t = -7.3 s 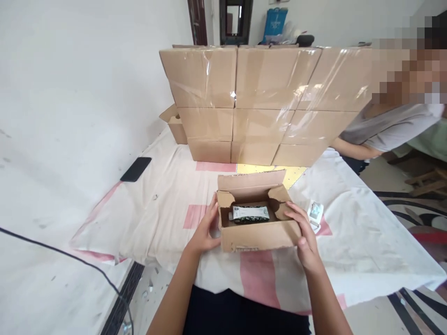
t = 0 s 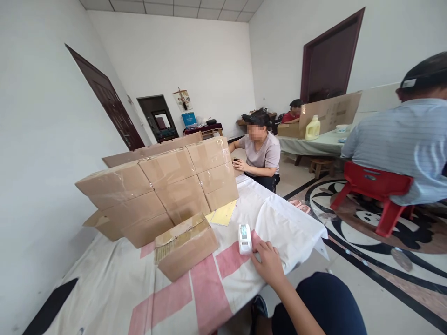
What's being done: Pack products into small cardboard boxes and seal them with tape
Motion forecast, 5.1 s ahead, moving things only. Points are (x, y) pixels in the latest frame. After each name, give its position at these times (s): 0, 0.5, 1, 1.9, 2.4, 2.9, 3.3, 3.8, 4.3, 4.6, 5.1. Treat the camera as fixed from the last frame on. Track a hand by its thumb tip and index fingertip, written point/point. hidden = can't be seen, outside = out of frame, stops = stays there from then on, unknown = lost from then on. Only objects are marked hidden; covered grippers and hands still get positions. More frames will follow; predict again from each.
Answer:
right hand: (255, 254)/(254, 255) (252, 254)/(251, 250) (246, 228)/(247, 224) (243, 229)/(241, 228) (246, 226)/(249, 230) (246, 231)/(250, 239) (246, 231)/(250, 240) (247, 235)/(249, 240) stops

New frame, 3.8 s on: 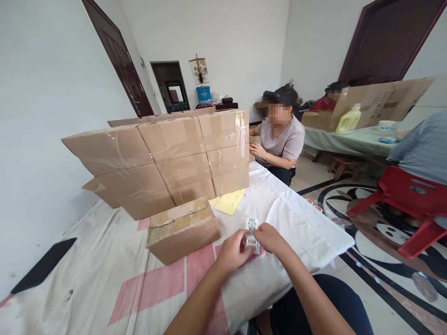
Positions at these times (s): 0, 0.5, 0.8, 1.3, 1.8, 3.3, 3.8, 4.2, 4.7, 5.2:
left hand: (252, 248)/(251, 236) (252, 248)/(250, 234) (252, 248)/(250, 233) (252, 248)/(250, 231) (252, 249)/(250, 231) (259, 253)/(253, 225) (258, 253)/(252, 225) (257, 254)/(253, 226) (257, 252)/(254, 226) (257, 253)/(258, 231)
right hand: (255, 233)/(257, 239) (252, 235)/(257, 244) (252, 235)/(257, 243) (252, 234)/(256, 241) (254, 230)/(257, 244) (252, 235)/(263, 248) (250, 239)/(258, 247) (253, 241)/(255, 251) (254, 242)/(257, 256) unknown

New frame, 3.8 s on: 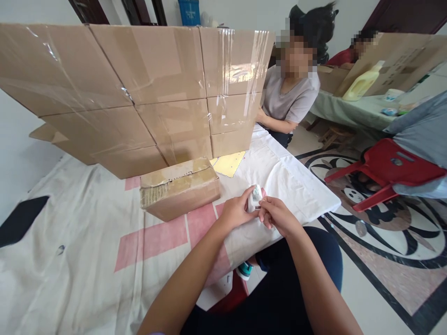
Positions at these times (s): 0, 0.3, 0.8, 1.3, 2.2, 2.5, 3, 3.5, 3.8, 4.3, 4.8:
left hand: (260, 212)/(256, 187) (259, 212)/(256, 188) (258, 211)/(256, 188) (258, 211)/(260, 192) (259, 209)/(256, 209) (261, 212)/(264, 213) (258, 211)/(258, 214) (258, 212)/(263, 200) stops

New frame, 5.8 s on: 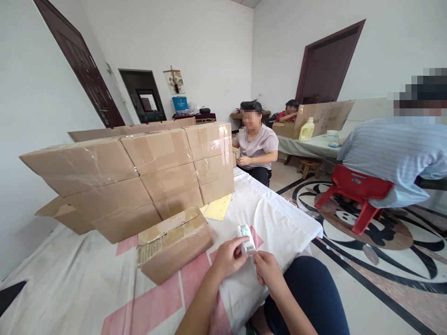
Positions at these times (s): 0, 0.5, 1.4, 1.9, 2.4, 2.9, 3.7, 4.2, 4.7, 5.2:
small cardboard box: (174, 245) (174, 245) (174, 245) (174, 245) (176, 239) (177, 238) stops
strip of clear tape: (251, 253) (251, 253) (243, 253) (198, 262) (151, 243) (148, 247) (148, 240) (147, 247) (147, 243) (147, 247)
left hand: (247, 257)/(250, 240) (248, 251)/(250, 242) (240, 240)/(240, 233) (193, 262)/(198, 253) (144, 247)/(148, 250) (154, 238)/(148, 245) (151, 244)/(145, 242) (148, 244)/(146, 248) (141, 238)/(140, 240) (146, 236)/(142, 242)
right hand: (252, 253)/(255, 262) (250, 250)/(254, 261) (244, 252)/(250, 265) (202, 263)/(209, 278) (196, 239)/(193, 220) (205, 238)/(195, 224) (205, 239)/(196, 226) (205, 238)/(195, 227) (200, 213)/(194, 202) (192, 210)/(180, 212)

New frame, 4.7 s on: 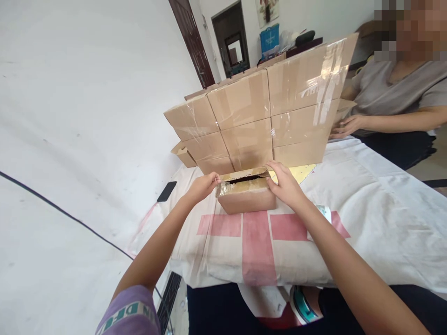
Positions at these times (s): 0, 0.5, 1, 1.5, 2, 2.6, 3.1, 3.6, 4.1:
small cardboard box: (247, 192) (246, 192) (246, 190) (244, 191) (248, 193) (258, 194) (360, 159) (390, 159) (354, 146)
strip of clear tape: (222, 186) (222, 189) (222, 187) (222, 184) (227, 180) (233, 180) hidden hidden hidden
left hand: (218, 181)/(218, 183) (221, 181)/(219, 184) (225, 182)/(222, 186) (227, 178)/(225, 173) (232, 177)/(230, 172) (237, 184)/(235, 168) (255, 177)/(253, 172) (267, 191)/(268, 190) (234, 202)/(236, 197)
right hand: (268, 177)/(264, 165) (260, 172)/(249, 171) (260, 174)/(250, 172) (260, 174)/(251, 173) (269, 206)/(269, 180) (278, 207)/(279, 180) (391, 183)/(439, 158) (375, 173)/(426, 158) (342, 178)/(338, 176)

